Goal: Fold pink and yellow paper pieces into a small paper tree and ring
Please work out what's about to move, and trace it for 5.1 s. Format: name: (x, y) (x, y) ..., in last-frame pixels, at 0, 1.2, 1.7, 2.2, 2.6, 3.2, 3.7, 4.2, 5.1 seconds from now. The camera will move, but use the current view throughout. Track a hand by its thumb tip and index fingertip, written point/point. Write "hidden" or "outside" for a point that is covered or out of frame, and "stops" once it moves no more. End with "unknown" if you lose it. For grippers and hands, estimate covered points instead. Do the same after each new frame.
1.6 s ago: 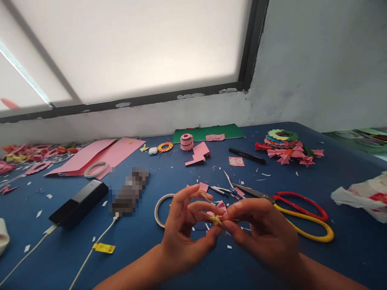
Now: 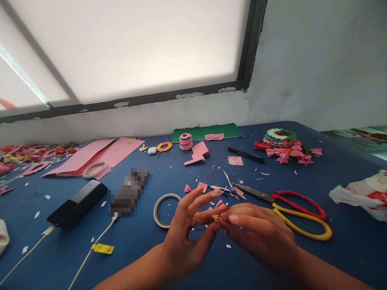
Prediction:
white tape strip: (216, 191) (216, 187) (214, 183) (215, 182) (214, 182) (213, 182) (210, 179) (212, 184) (205, 202)
left hand: (219, 230)/(204, 190) (213, 228)/(204, 186) (211, 222)/(203, 183) (213, 225)/(203, 186) (214, 225)/(204, 188) (211, 221)/(208, 187) (212, 218)/(200, 183) (213, 222)/(202, 189) (215, 215)/(192, 179)
right hand: (225, 223)/(225, 221) (221, 219)/(222, 204) (221, 221)/(222, 203) (222, 216)/(222, 205) (223, 213)/(220, 202) (219, 211)/(218, 195) (221, 210)/(220, 201) (221, 209)/(217, 196) (225, 214)/(226, 204)

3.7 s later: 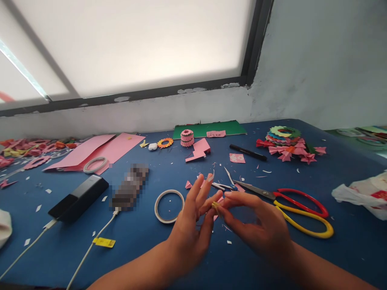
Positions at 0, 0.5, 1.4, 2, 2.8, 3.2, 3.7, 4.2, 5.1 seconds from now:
yellow folded paper piece: (216, 207) (215, 208) (219, 206) (223, 214) (225, 222) (225, 224) (228, 234) (232, 254) (227, 245)
white tape strip: (212, 175) (215, 180) (208, 198) (210, 206) (212, 217) (215, 216) (217, 229) (228, 257) (216, 244)
left hand: (214, 214)/(203, 179) (214, 218)/(205, 185) (217, 211)/(195, 175) (214, 216)/(196, 182) (215, 220)/(198, 186) (216, 222)/(201, 188) (222, 237)/(203, 202) (226, 275)/(216, 261) (228, 253)/(216, 233)
right hand: (223, 207)/(223, 198) (223, 206)/(219, 193) (227, 210)/(229, 201) (229, 213)/(233, 195) (232, 223)/(241, 202) (228, 221)/(234, 207) (233, 234)/(243, 230) (239, 280)/(240, 264) (237, 246)/(238, 241)

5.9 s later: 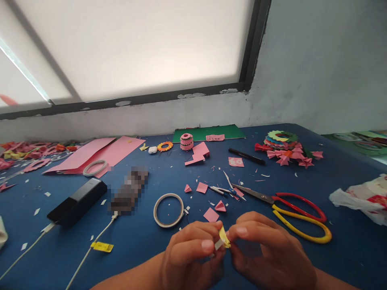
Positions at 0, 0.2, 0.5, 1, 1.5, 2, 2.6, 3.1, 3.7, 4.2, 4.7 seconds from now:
yellow folded paper piece: (224, 238) (226, 240) (229, 245) (226, 241) (222, 234) (225, 236) (226, 227) (218, 220) stops
white tape strip: (218, 244) (220, 244) (219, 239) (210, 232) (200, 223) (203, 230) (197, 205) (195, 204) (203, 209) (206, 212) (208, 217)
left hand: (225, 253)/(217, 244) (225, 256)/(211, 231) (223, 253)/(206, 225) (222, 247)/(203, 203) (220, 233)/(197, 189) (221, 243)/(201, 209) (213, 230)/(190, 188) (208, 222)/(189, 186) (216, 233)/(194, 190) (212, 227)/(197, 189) (212, 230)/(200, 198)
right hand: (233, 236)/(235, 237) (238, 237)/(244, 241) (241, 241)/(262, 261) (235, 233)/(251, 233) (232, 235)/(245, 225) (236, 235)/(253, 244) (235, 219)/(244, 216) (230, 221)/(240, 215) (226, 225)/(229, 222) (226, 225)/(216, 227) (226, 226)/(217, 232)

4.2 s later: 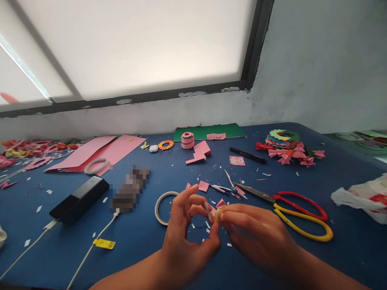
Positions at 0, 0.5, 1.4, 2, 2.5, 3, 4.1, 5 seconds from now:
yellow folded paper piece: (219, 215) (219, 217) (206, 202) (211, 213) (209, 219) (209, 219) (207, 221) (211, 221)
blue and silver drawing compass: (223, 189) (223, 189) (223, 189) (308, 229) (287, 232) (270, 235) (275, 247) (274, 253)
white tape strip: (208, 209) (210, 214) (190, 191) (195, 198) (196, 201) (197, 200) (197, 205) (198, 206)
left hand: (214, 224)/(199, 187) (213, 228)/(202, 196) (203, 202)/(185, 172) (210, 213)/(189, 176) (212, 219)/(192, 181) (209, 220)/(192, 181) (207, 224)/(192, 184) (211, 223)/(192, 182)
right hand: (228, 222)/(218, 224) (228, 224)/(218, 230) (234, 176)/(234, 181) (273, 225)/(248, 232) unknown

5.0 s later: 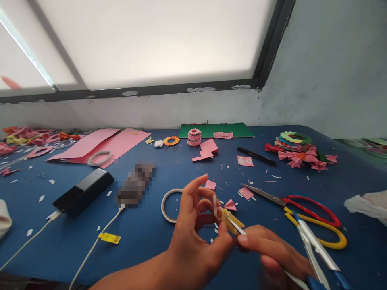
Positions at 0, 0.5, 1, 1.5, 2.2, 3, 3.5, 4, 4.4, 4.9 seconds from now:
yellow folded paper piece: (231, 222) (230, 221) (229, 221) (234, 215) (252, 202) (249, 204) (256, 210) (248, 203) (251, 206) (246, 206)
blue and silver drawing compass: (311, 262) (313, 264) (274, 222) (260, 208) (274, 219) stops
white tape strip: (215, 205) (215, 204) (214, 205) (215, 198) (246, 200) (243, 200) (234, 185) (231, 188) (235, 193) (237, 196)
left hand: (228, 223)/(210, 179) (228, 223)/(210, 179) (226, 222)/(210, 179) (229, 216)/(210, 176) (239, 210)/(246, 172) (241, 213)/(241, 174) (249, 211)/(232, 164) (241, 210)/(232, 166) (238, 206)/(235, 168) (237, 206)/(239, 173)

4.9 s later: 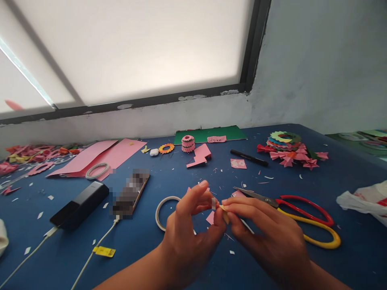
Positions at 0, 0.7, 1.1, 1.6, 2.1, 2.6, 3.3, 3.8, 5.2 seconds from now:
left hand: (218, 213)/(209, 183) (220, 214)/(226, 182) (221, 224)/(245, 214) (217, 216)/(223, 197) (220, 214)/(227, 194) (222, 222)/(240, 214) (209, 212)/(222, 197) (216, 217)/(219, 189) (216, 216)/(230, 200)
right hand: (232, 210)/(225, 212) (235, 209)/(228, 216) (236, 210)/(227, 217) (239, 207)/(232, 214) (235, 209)/(230, 215) (237, 211)/(231, 219) (232, 218)/(225, 221) (232, 215)/(228, 219) (231, 214)/(230, 219)

